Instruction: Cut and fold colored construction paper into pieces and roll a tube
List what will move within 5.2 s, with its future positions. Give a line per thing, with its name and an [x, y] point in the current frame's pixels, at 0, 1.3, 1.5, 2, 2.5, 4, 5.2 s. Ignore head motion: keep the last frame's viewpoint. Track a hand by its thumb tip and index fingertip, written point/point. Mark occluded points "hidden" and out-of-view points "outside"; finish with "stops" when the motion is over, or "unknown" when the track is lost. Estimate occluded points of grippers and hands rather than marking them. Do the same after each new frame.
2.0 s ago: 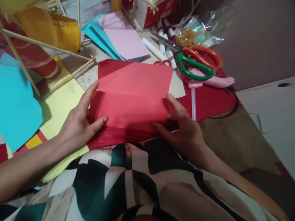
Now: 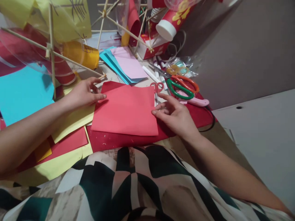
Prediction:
red construction paper sheet: [126, 109] [128, 85] [132, 79] [121, 85] [121, 88] [122, 88] [127, 78]
left hand: [107, 97]/[103, 85] [100, 92]/[93, 103] [102, 95]/[100, 103] [99, 90]/[98, 94] [99, 91]/[99, 94] [98, 90]/[100, 84] [106, 104]/[103, 108]
right hand: [151, 111]/[155, 95] [148, 81]/[147, 77] [151, 76]/[151, 72] [141, 87]/[141, 85] [142, 83]/[140, 79] [143, 87]/[141, 82] [145, 81]/[148, 78]

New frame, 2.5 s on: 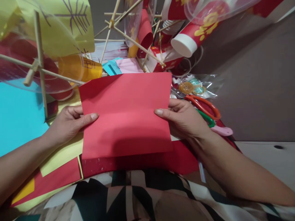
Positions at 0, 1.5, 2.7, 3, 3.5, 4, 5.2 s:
red construction paper sheet: [126, 114] [128, 116] [136, 105] [137, 99] [133, 95] [134, 108] [140, 133]
left hand: [99, 117]/[99, 118] [97, 118]/[101, 109] [106, 138]/[103, 139] [105, 133]/[100, 132] [97, 115]/[91, 90] [101, 123]/[98, 103] [102, 191]/[127, 168]
right hand: [154, 112]/[152, 104] [156, 118]/[153, 107] [159, 111]/[162, 105] [160, 113]/[157, 111] [154, 117]/[156, 93] unknown

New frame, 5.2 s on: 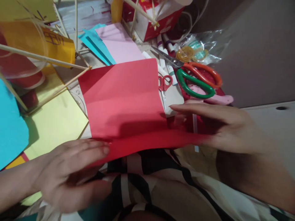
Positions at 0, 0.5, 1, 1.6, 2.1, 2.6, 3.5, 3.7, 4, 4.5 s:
red construction paper sheet: [127, 114] [134, 127] [128, 127] [129, 129] [127, 109] [129, 110] [128, 109] [128, 109] [126, 110] [123, 113]
left hand: [93, 177]/[111, 152] [81, 196]/[107, 149] [98, 164]/[108, 130] [100, 169]/[117, 156] [102, 147]/[100, 151] [103, 141]/[103, 122] [78, 149]/[74, 129] [71, 153]/[67, 134] [63, 155]/[70, 149] [71, 153]/[76, 141]
right hand: [178, 135]/[173, 107] [205, 146]/[168, 134] [170, 141]/[154, 140] [168, 145]/[151, 142] [159, 140]/[157, 141] unknown

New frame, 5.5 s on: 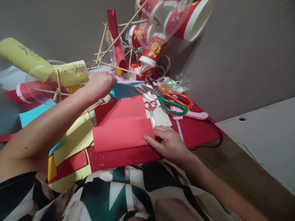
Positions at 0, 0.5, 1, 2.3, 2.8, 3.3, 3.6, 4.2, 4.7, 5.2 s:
red construction paper sheet: [123, 125] [122, 126] [123, 111] [123, 114] [123, 115] [121, 115] [120, 114] [120, 111] [120, 111] [127, 123]
creased light blue paper strip: [124, 90] [124, 66] [127, 130] [128, 137] [129, 139] [131, 137] [131, 137] [128, 134] [127, 134] [125, 119]
pale pink paper piece: [127, 80] [140, 69] [126, 90] stops
left hand: [111, 84]/[111, 87] [113, 73]/[115, 80] [127, 150]/[139, 145] [118, 131]/[114, 132] [118, 133]/[112, 133] [108, 133]/[108, 129] [106, 131]/[106, 129] [104, 126]/[103, 126] [102, 126]/[101, 124] [96, 118]/[94, 112]
right hand: [144, 135]/[158, 143] [144, 134]/[153, 142] [147, 133]/[147, 132] [148, 126]/[155, 134] [150, 125]/[155, 133] [159, 126]/[161, 130] [159, 126]/[160, 130] [156, 123]/[159, 132] [155, 120]/[161, 132] [159, 97]/[167, 112]

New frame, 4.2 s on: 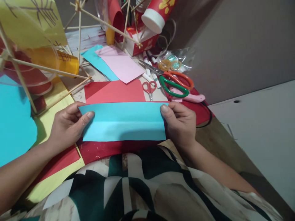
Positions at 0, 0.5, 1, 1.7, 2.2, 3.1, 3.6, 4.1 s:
red construction paper sheet: [115, 93] [116, 92] [128, 107] [160, 148] [146, 133] [141, 124] [134, 122] [135, 123]
creased light blue paper strip: [124, 122] [124, 121] [125, 106] hidden [105, 104] [101, 104] [89, 113] [89, 115]
left hand: [94, 114]/[93, 114] [91, 114]/[90, 111] [82, 103]/[78, 94] [100, 143]/[42, 169] [106, 132]/[97, 134] [108, 97]/[100, 80] [96, 103]/[96, 99] [93, 106]/[92, 101]
right hand: [161, 107]/[161, 117] [162, 103]/[164, 118] [186, 67]/[182, 92] unknown

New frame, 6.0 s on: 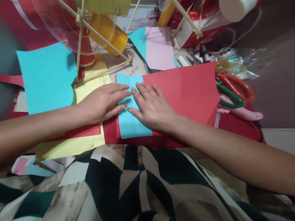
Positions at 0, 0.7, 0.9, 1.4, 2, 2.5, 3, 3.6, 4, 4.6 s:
left hand: [126, 107]/[130, 97] [115, 116]/[125, 92] [116, 111]/[124, 89] [130, 119]/[135, 91] [127, 117]/[134, 92] [129, 120]/[136, 95] [128, 121]/[135, 94] [129, 125]/[130, 98] [138, 123]/[139, 93] [138, 112]/[145, 87]
right hand: [128, 109]/[131, 89] [129, 109]/[132, 89] [129, 108]/[132, 89] [128, 109]/[132, 90] [135, 121]/[132, 98] [133, 121]/[132, 98] [133, 121]/[132, 99] [131, 120]/[131, 99] [130, 120]/[132, 99] [135, 122]/[135, 98]

